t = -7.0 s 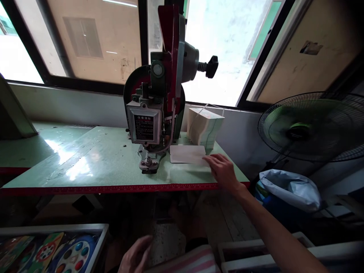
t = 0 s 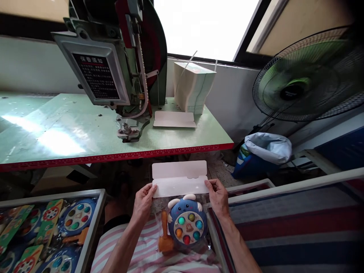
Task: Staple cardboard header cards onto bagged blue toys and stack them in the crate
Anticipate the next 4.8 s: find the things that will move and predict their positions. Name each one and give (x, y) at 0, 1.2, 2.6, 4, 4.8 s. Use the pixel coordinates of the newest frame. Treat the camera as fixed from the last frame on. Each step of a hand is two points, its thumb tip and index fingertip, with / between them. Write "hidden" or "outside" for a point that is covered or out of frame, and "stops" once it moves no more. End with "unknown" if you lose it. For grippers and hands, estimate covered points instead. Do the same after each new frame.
cardboard header card: (180, 179) (181, 188) (162, 161) (141, 122) (119, 123)
bagged blue toy with orange hammer: (187, 224) (188, 226) (160, 180) (147, 156) (131, 157)
left hand: (159, 184)/(160, 184) (159, 190)/(162, 188) (133, 167)/(129, 167) (111, 120)/(106, 121) (85, 123)/(77, 125)
right hand: (206, 181)/(207, 185) (207, 188)/(206, 183) (191, 159)/(199, 158) (164, 121)/(173, 122) (146, 119)/(155, 119)

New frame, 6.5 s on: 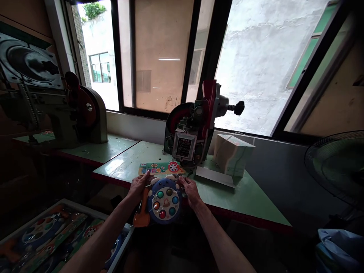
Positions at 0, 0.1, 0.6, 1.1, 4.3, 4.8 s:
cardboard header card: (162, 168) (162, 173) (159, 201) (161, 210) hidden hidden
bagged blue toy with orange hammer: (165, 202) (165, 209) (162, 251) (155, 266) hidden hidden
left hand: (153, 171)/(154, 177) (152, 176)/(153, 183) (151, 212)/(150, 213) (125, 263)/(131, 258) outside unknown
right hand: (180, 176)/(176, 181) (179, 179)/(175, 182) (171, 206)/(171, 211) (172, 223)/(173, 226) (129, 190)/(123, 179) (131, 194)/(122, 178)

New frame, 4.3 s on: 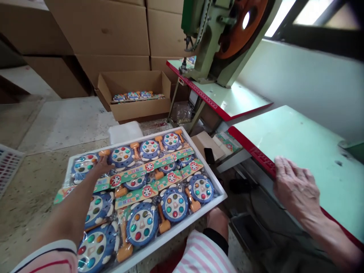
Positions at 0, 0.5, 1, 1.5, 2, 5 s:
left hand: (113, 164)/(106, 156) (104, 168)/(89, 162) (113, 180)/(111, 178) (187, 267)/(190, 254) outside/(227, 265) unknown
right hand: (277, 179)/(276, 159) (275, 184)/(274, 156) (276, 177)/(273, 157) (245, 210)/(243, 209) (265, 272)/outside unknown

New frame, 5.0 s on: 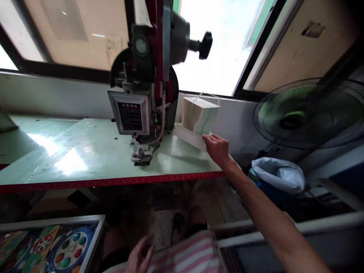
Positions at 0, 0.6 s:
cardboard header card: (191, 137) (208, 225)
right hand: (203, 140)/(197, 138) (223, 213)/(221, 214)

